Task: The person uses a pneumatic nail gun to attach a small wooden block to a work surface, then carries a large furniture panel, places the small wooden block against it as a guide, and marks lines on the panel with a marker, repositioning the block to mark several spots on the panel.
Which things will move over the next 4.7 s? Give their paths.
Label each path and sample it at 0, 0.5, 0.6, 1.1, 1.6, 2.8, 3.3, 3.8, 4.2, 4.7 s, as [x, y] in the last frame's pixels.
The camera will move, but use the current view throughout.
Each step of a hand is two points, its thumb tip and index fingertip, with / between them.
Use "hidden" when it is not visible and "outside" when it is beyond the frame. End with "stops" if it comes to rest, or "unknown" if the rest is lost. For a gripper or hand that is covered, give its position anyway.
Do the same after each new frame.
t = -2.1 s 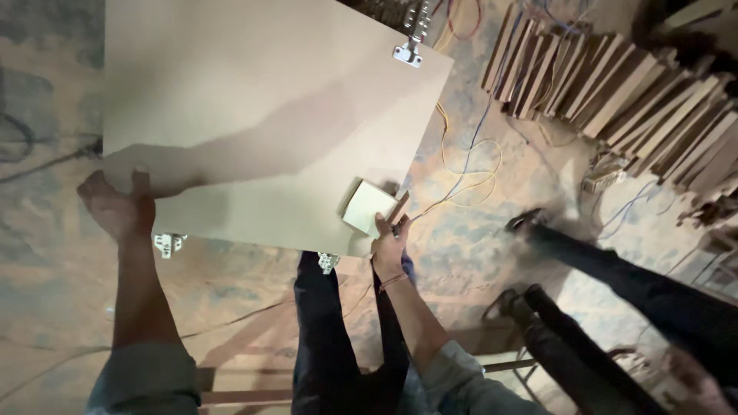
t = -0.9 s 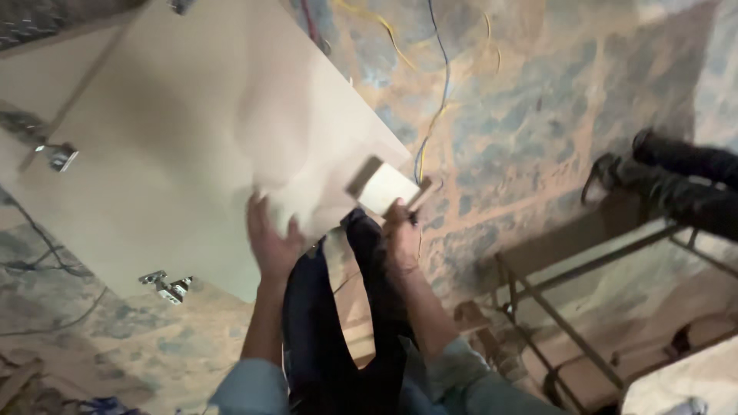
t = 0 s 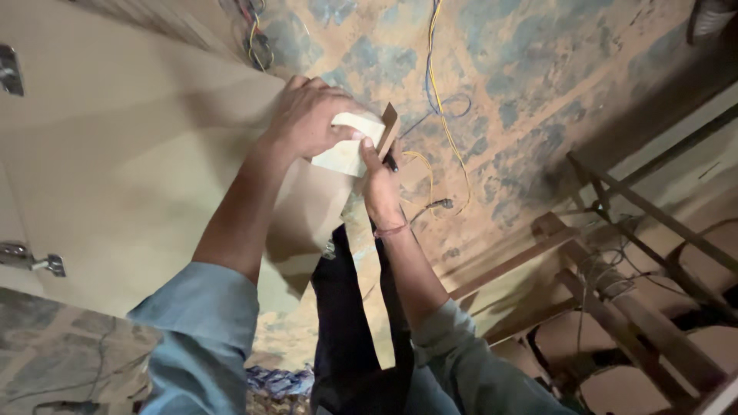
small wooden guide block with brown lip: [354, 143] [354, 144] [354, 144] [357, 142] [371, 136] [365, 129] [343, 185] stops
black marker: [391, 161] [390, 163] [390, 163] [431, 183] [338, 202] [391, 172] [366, 220] stops
large beige panel with metal hinges: [156, 156] [190, 176] stops
left hand: [357, 135]/[362, 113] [351, 137]/[361, 114] [349, 139]/[362, 113] [354, 135]/[360, 108] [371, 126]/[354, 113] [368, 117]/[350, 104] [332, 187]/[318, 147] [329, 183]/[318, 154] stops
right hand: [365, 132]/[370, 119] [367, 137]/[372, 123] [367, 134]/[372, 118] [422, 162]/[426, 147] [332, 197]/[325, 182] [366, 157]/[380, 140] [341, 205]/[354, 193] stops

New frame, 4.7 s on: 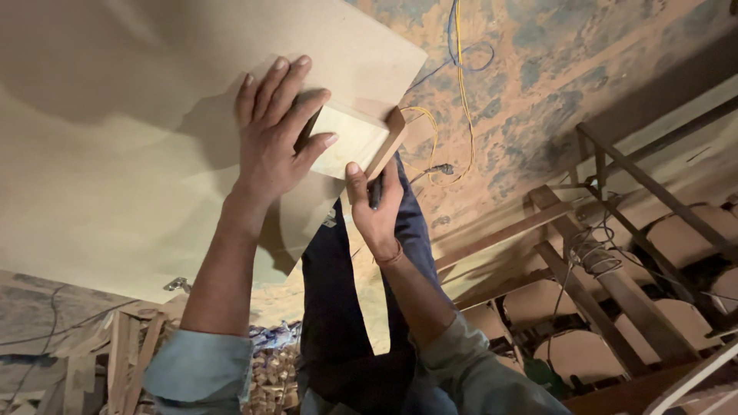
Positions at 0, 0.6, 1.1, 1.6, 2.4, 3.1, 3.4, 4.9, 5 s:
small wooden guide block with brown lip: [352, 142] [352, 141] [351, 140] [360, 132] [369, 128] [338, 138] [354, 156] [508, 99] [520, 100]
black marker: [375, 191] [376, 188] [384, 186] [338, 218] [362, 219] [370, 106] [394, 118] [538, 61] [547, 59]
large beige panel with metal hinges: [148, 110] [148, 110] [148, 110] [148, 110] [148, 110] [148, 110] [194, 145] [112, 200] [105, 192]
left hand: [335, 134]/[324, 96] [338, 135]/[324, 94] [340, 135]/[292, 46] [362, 124]/[308, 36] [374, 115]/[325, 30] [335, 111]/[285, 48] [321, 191]/[330, 191] [290, 211]/[302, 206] [280, 209]/[298, 207]
right hand: [353, 166]/[363, 151] [353, 163]/[365, 145] [366, 170]/[379, 148] [335, 219]/[329, 203] [353, 202]/[353, 197] [334, 184]/[357, 121] [362, 190]/[376, 119] [478, 142]/[531, 17] [486, 146]/[548, 16]

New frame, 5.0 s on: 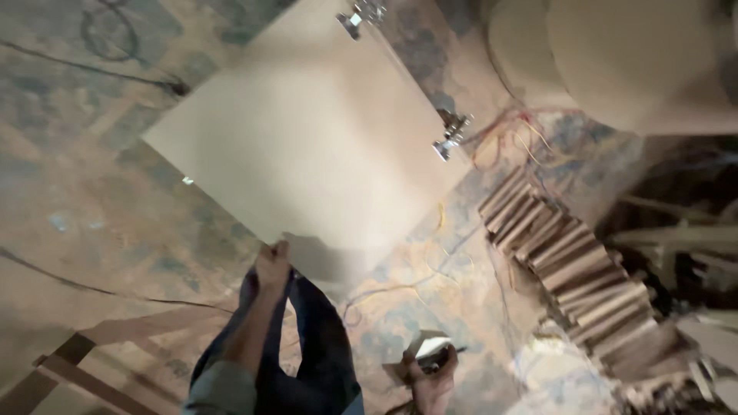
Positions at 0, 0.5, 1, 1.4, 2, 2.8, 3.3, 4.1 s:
small wooden guide block with brown lip: [428, 354] [441, 310] [459, 302] [447, 302] [466, 333] [512, 279] [525, 204] [420, 137]
black marker: [447, 353] [460, 302] [476, 298] [474, 273] [500, 260] [532, 243] [552, 168] [442, 103]
large beige panel with metal hinges: [311, 138] [303, 130] [319, 185] stops
large beige panel with metal hinges: hidden hidden hidden hidden [388, 205] [384, 187] [340, 145] [340, 189]
left hand: [285, 240]/[277, 249] [342, 260]/[338, 265] [455, 313]/[455, 299] [440, 316]/[435, 301] [437, 335]/[431, 312] [318, 258]/[327, 263] [387, 261]/[380, 262] [317, 274]/[293, 289]
right hand: [407, 353]/[452, 345] [425, 321]/[458, 295] [456, 340]/[477, 278] [472, 293]/[466, 273] [477, 318]/[470, 299] [527, 263]/[523, 249] [540, 185]/[540, 171] [427, 116]/[435, 102]

